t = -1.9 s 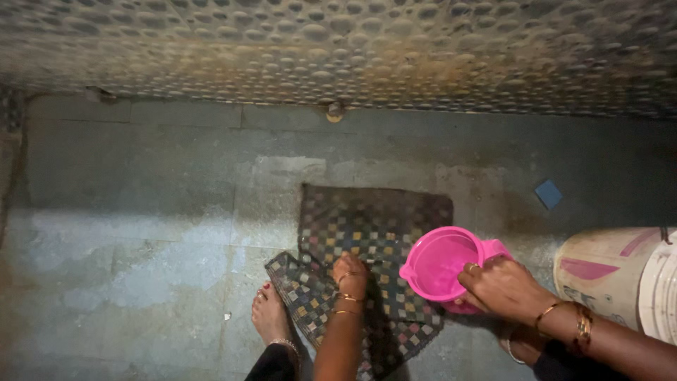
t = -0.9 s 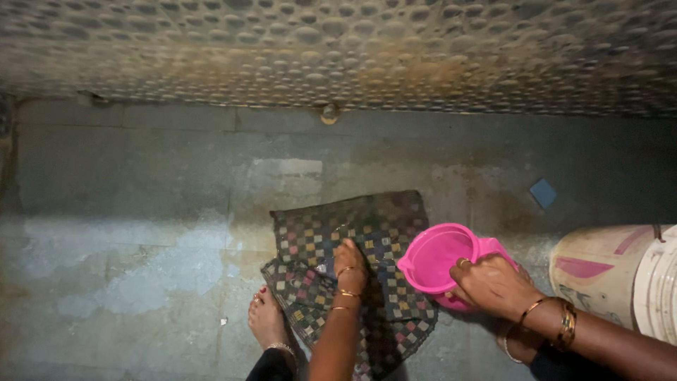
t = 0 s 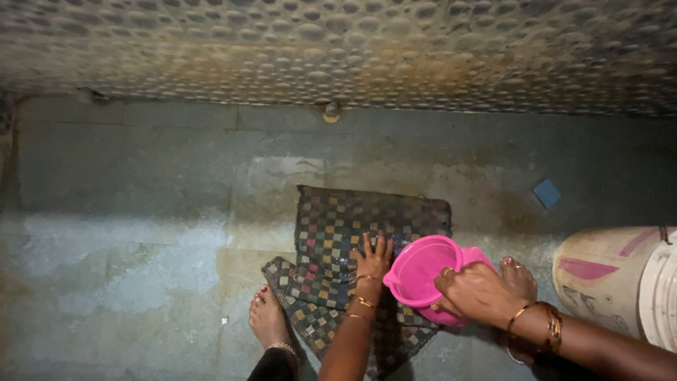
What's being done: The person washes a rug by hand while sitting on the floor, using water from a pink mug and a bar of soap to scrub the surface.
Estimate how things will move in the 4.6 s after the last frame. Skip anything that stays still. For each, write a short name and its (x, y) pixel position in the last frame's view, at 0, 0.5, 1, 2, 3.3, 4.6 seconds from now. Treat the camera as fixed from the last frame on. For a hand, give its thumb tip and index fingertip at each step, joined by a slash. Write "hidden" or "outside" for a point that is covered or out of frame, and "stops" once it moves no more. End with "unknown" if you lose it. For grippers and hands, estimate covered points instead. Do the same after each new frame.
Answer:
checkered woven rug: (365, 267) (370, 268) (367, 270) (378, 263) (370, 259) (370, 267)
pink plastic mug: (432, 274) (432, 277) (455, 213) (517, 175) stops
left hand: (384, 262)/(391, 237) (396, 269)/(396, 246) (365, 258)/(322, 223) (379, 291)/(346, 247) (370, 295)/(346, 245) (364, 291)/(345, 240)
right hand: (438, 306)/(450, 288) (438, 307)/(450, 290) (467, 235)/(478, 229) (459, 225)/(488, 224) (443, 223)/(458, 211) (411, 191)/(404, 174)

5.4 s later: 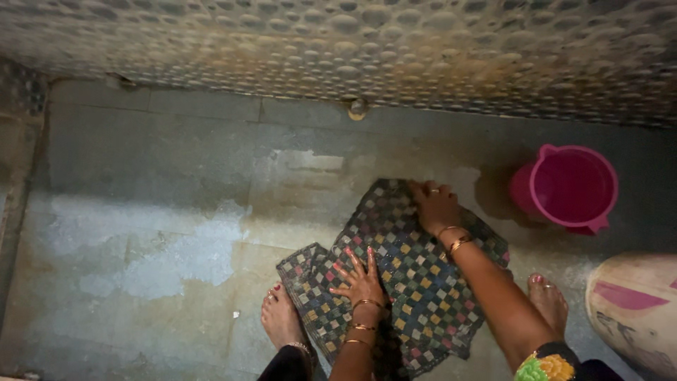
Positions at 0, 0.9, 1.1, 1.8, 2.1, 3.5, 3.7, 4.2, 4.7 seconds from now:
checkered woven rug: (398, 275) (398, 272) (397, 272) (395, 276) (396, 276) (421, 261) (418, 267) (420, 260) (415, 262)
left hand: (394, 302)/(368, 248) (394, 299)/(369, 246) (393, 297)/(368, 244) (395, 301)/(370, 248) (392, 298)/(373, 245) (385, 293)/(345, 248) (378, 309)/(346, 264) (382, 306)/(337, 263) (381, 316)/(336, 279)
right hand: (421, 205)/(412, 183) (404, 213)/(409, 183) (391, 245)/(400, 206) (452, 243)/(460, 237) (462, 238)/(476, 226) (434, 240)/(455, 220) (379, 268)/(374, 245) (396, 227)/(406, 205) (391, 245)/(396, 219)

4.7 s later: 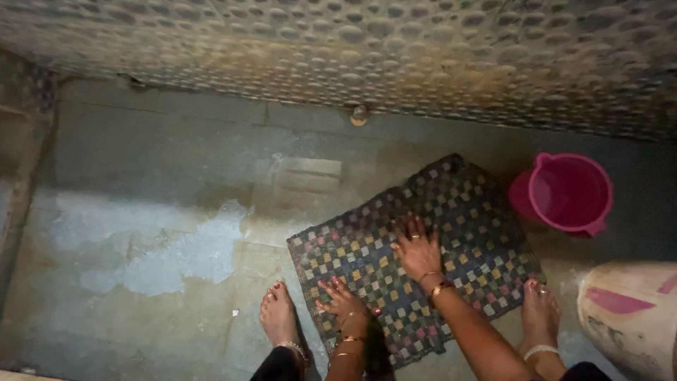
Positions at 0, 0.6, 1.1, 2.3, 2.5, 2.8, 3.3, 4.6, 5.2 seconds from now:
left hand: (382, 316)/(337, 280) (384, 309)/(332, 277) (383, 309)/(333, 279) (374, 304)/(336, 270) (369, 301)/(337, 263) (377, 295)/(351, 247) (367, 260)/(368, 238) (367, 268)/(324, 257) (368, 282)/(327, 261)
right hand: (392, 245)/(397, 220) (388, 237)/(388, 211) (370, 240)/(369, 214) (371, 254)/(378, 226) (376, 286)/(372, 258) (378, 268)/(379, 242) (381, 290)/(383, 259) (392, 247)/(407, 220) (431, 235)/(443, 227)

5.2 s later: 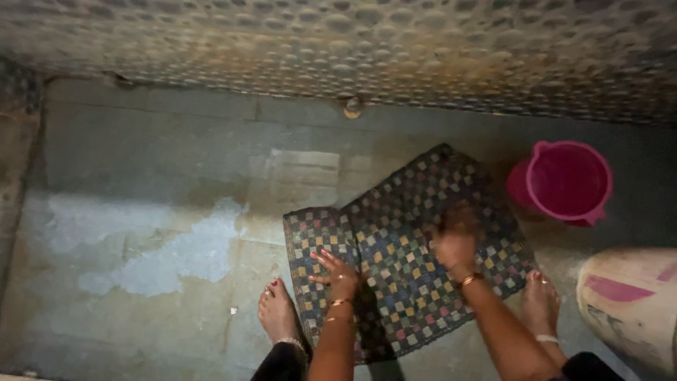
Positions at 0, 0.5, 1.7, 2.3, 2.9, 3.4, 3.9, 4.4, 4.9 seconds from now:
checkered woven rug: (408, 256) (411, 255) (400, 259) (393, 244) (423, 218) (419, 240) (400, 247) (384, 257) (389, 262)
left hand: (370, 275)/(328, 254) (345, 277)/(334, 252) (417, 238)/(374, 219) (390, 206)/(365, 190) (407, 223)/(390, 198) (442, 238)/(399, 206) (361, 208)/(373, 211) (370, 212)/(362, 196) (364, 211)/(364, 218)
right hand: (432, 227)/(444, 219) (438, 247)/(441, 213) (417, 250)/(415, 236) (434, 240)/(439, 228) (474, 205)/(447, 203) (425, 225)/(412, 222) (387, 224)/(383, 205) (368, 230)/(375, 194) (370, 209)/(376, 214)

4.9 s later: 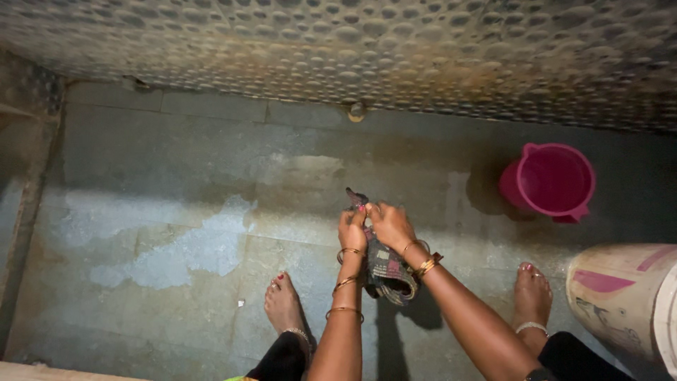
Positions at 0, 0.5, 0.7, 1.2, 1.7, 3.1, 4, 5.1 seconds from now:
checkered woven rug: (385, 256) (391, 256) (400, 235) (409, 219) (406, 216) (401, 239) (392, 241) (396, 242)
left hand: (362, 209)/(362, 216) (368, 210)/(366, 215) (371, 206)/(371, 208) (327, 213)/(330, 208) (381, 238)/(380, 225) (373, 253)/(363, 244) (349, 243)/(341, 237) (308, 263)/(292, 242)
right hand: (368, 205)/(373, 211) (377, 206)/(383, 210) (407, 196)/(410, 201) (476, 199)/(479, 198) (425, 273)/(432, 241) (387, 232)/(412, 213) (407, 264)/(412, 238) (464, 254)/(457, 229)

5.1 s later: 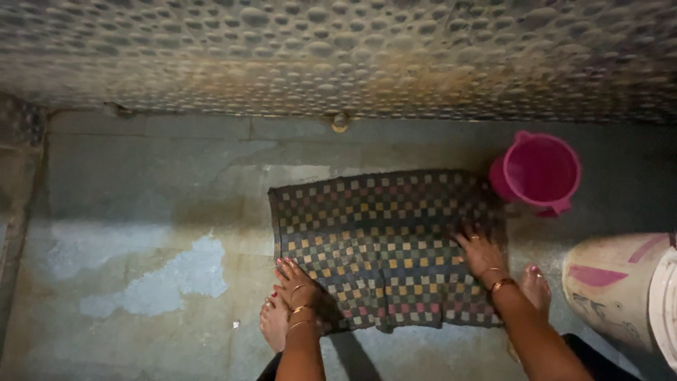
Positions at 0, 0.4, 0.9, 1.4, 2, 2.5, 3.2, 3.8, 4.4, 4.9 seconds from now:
pink plastic mug: (537, 173) (537, 173) (537, 173) (537, 173) (545, 157) stops
blue soap bar: hidden hidden hidden hidden hidden hidden (548, 204) (542, 207) (537, 213) (390, 273)
left hand: (303, 277)/(286, 256) (315, 277)/(280, 249) (360, 272)/(348, 236) (347, 281)/(351, 240) (340, 293)/(349, 250) (342, 291)/(351, 251) (350, 305)/(350, 253) (345, 304)/(350, 252) (340, 302)/(349, 251) (345, 300)/(339, 249)
right hand: (459, 257)/(451, 232) (466, 248)/(452, 229) (448, 266)/(444, 242) (487, 243)/(501, 235) (523, 185)/(528, 180) (535, 186)/(536, 182) (536, 210)/(563, 194) (528, 214)/(553, 192) (518, 210)/(553, 205) (384, 280)/(388, 263)

